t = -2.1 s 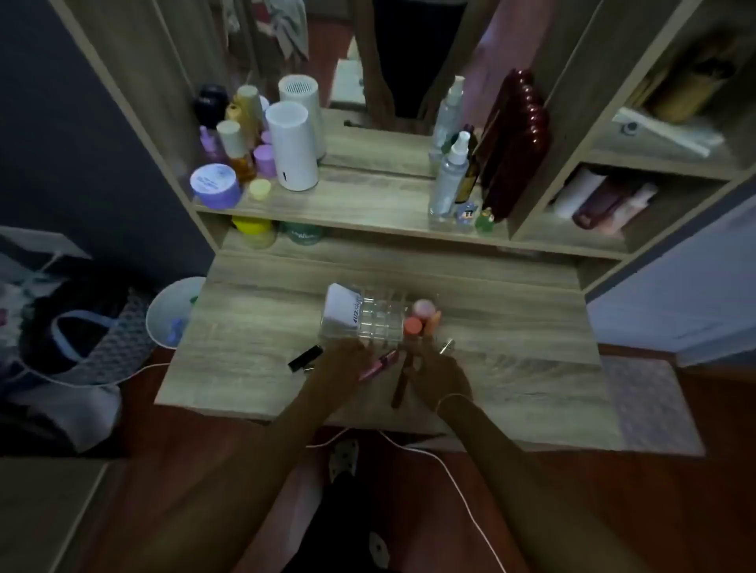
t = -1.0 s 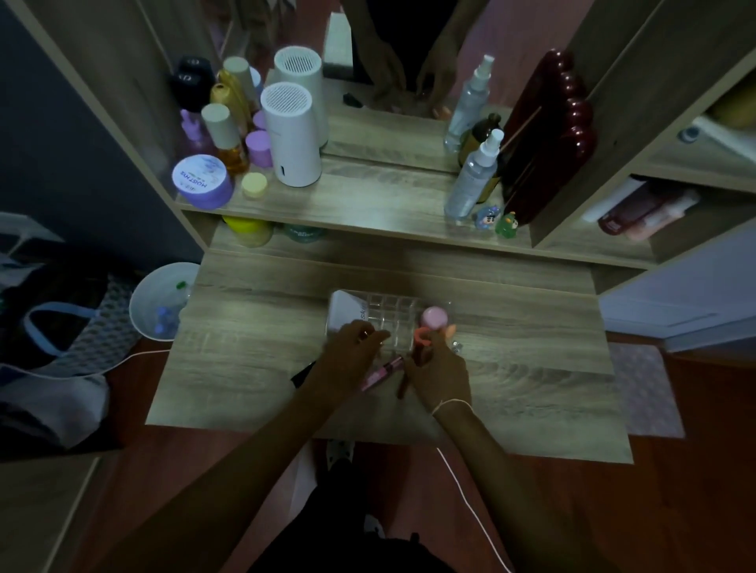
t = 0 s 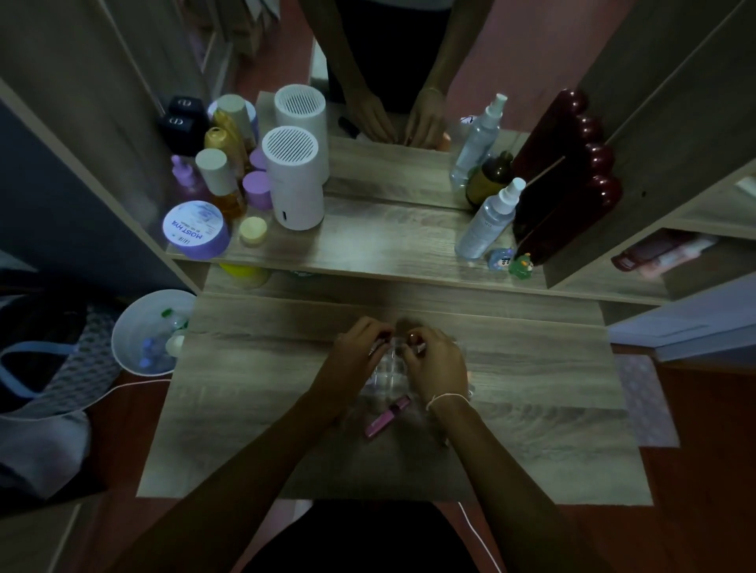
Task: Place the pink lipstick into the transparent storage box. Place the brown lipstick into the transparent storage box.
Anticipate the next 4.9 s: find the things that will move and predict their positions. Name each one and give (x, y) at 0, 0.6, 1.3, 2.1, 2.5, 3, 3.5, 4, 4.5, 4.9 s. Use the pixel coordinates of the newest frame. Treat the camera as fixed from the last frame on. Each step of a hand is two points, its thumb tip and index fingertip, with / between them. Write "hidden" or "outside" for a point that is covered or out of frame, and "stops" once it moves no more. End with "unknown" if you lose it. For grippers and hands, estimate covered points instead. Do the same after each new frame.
pink lipstick: (387, 417) (387, 417) (387, 417) hidden hidden (390, 431) (375, 356) (374, 359) (377, 372) (377, 372)
silver-capped brown lipstick: (468, 422) (468, 422) (468, 422) (462, 426) (457, 449) (435, 463) (435, 444) (443, 434) (441, 404) (448, 361)
left hand: (385, 343)/(389, 331) (385, 348)/(388, 325) (400, 390)/(393, 347) (404, 430)/(407, 403) (398, 441)/(407, 404) (401, 450)/(409, 414) (392, 363)/(385, 361) (392, 371)/(379, 363) (386, 388)/(364, 362) (391, 440)/(394, 407)
right hand: (405, 348)/(407, 337) (406, 352)/(410, 334) (455, 356)/(467, 335) (449, 416)/(465, 395) (450, 446)/(460, 411) (428, 457)/(450, 402) (431, 438)/(429, 417) (439, 436)/(436, 414) (437, 407)/(437, 390) (440, 360)/(447, 351)

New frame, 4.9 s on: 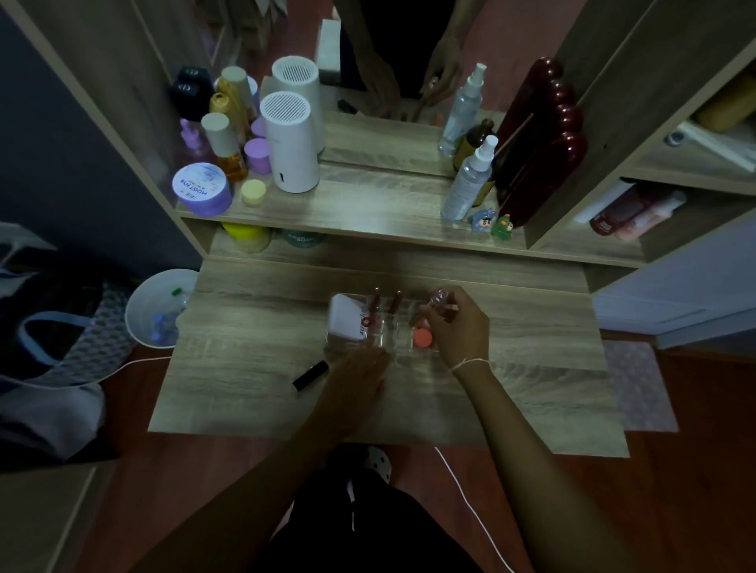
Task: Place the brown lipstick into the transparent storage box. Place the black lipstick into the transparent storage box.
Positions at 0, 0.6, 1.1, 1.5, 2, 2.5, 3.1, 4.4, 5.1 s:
silver-capped brown lipstick: (429, 308) (413, 302) stops
black lipstick: (311, 376) (311, 376) (311, 376) (311, 376) (311, 376) (317, 377) (363, 368) (395, 325) (390, 320)
left hand: (378, 386)/(382, 356) (380, 387)/(381, 352) (376, 390)/(381, 352) (373, 390)/(378, 351) (296, 400)/(290, 370) (259, 376)/(243, 363) (273, 377)/(257, 361) (344, 384)/(330, 355) (334, 380)/(321, 354)
right hand: (422, 309)/(429, 301) (415, 313)/(408, 293) (411, 306)/(409, 287) (411, 314)/(415, 285) (347, 372)/(341, 353) (313, 381)/(311, 369) (357, 375)/(358, 360) (401, 334)/(395, 321) (392, 335)/(396, 316)

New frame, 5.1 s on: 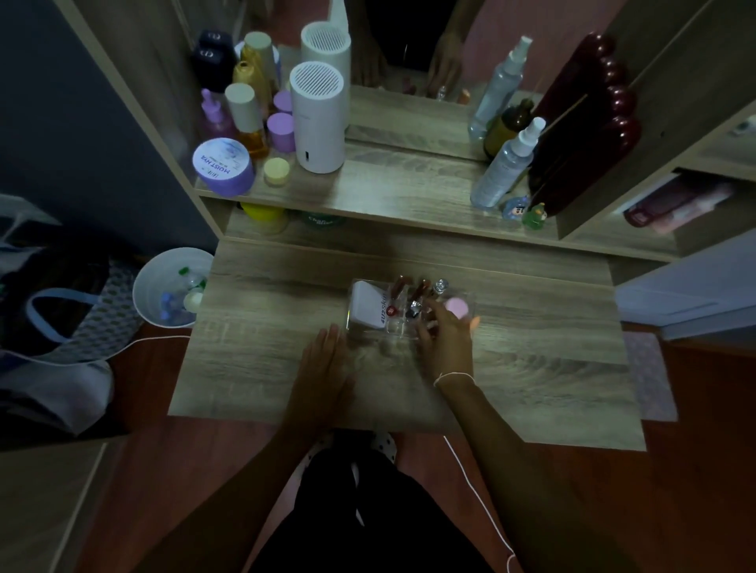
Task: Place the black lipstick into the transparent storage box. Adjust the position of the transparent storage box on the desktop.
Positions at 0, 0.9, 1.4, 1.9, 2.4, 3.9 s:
pink lipstick: (391, 312) (391, 312) (400, 303) (400, 302) (400, 300) (576, 287)
black lipstick: (415, 310) (413, 311) (417, 308) (418, 306) (418, 305) (579, 292)
left hand: (357, 369)/(342, 341) (397, 316)/(394, 307) (400, 309)/(396, 299) (399, 308)/(394, 299) (399, 310)/(394, 298) (357, 350)/(343, 316)
right hand: (417, 324)/(420, 305) (411, 344)/(415, 334) (411, 319)/(424, 313) (411, 308)/(423, 310) (411, 311)/(423, 303) (453, 357)/(473, 329)

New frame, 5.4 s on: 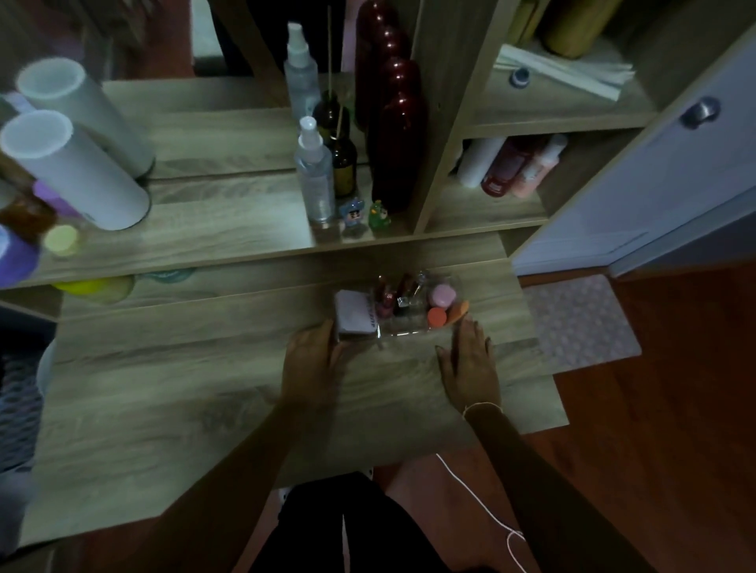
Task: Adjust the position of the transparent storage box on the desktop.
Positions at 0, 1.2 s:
transparent storage box: (397, 310) (412, 293)
left hand: (343, 342)/(333, 322) (375, 388)/(357, 352)
right hand: (440, 347)/(464, 320) (465, 355)/(482, 336)

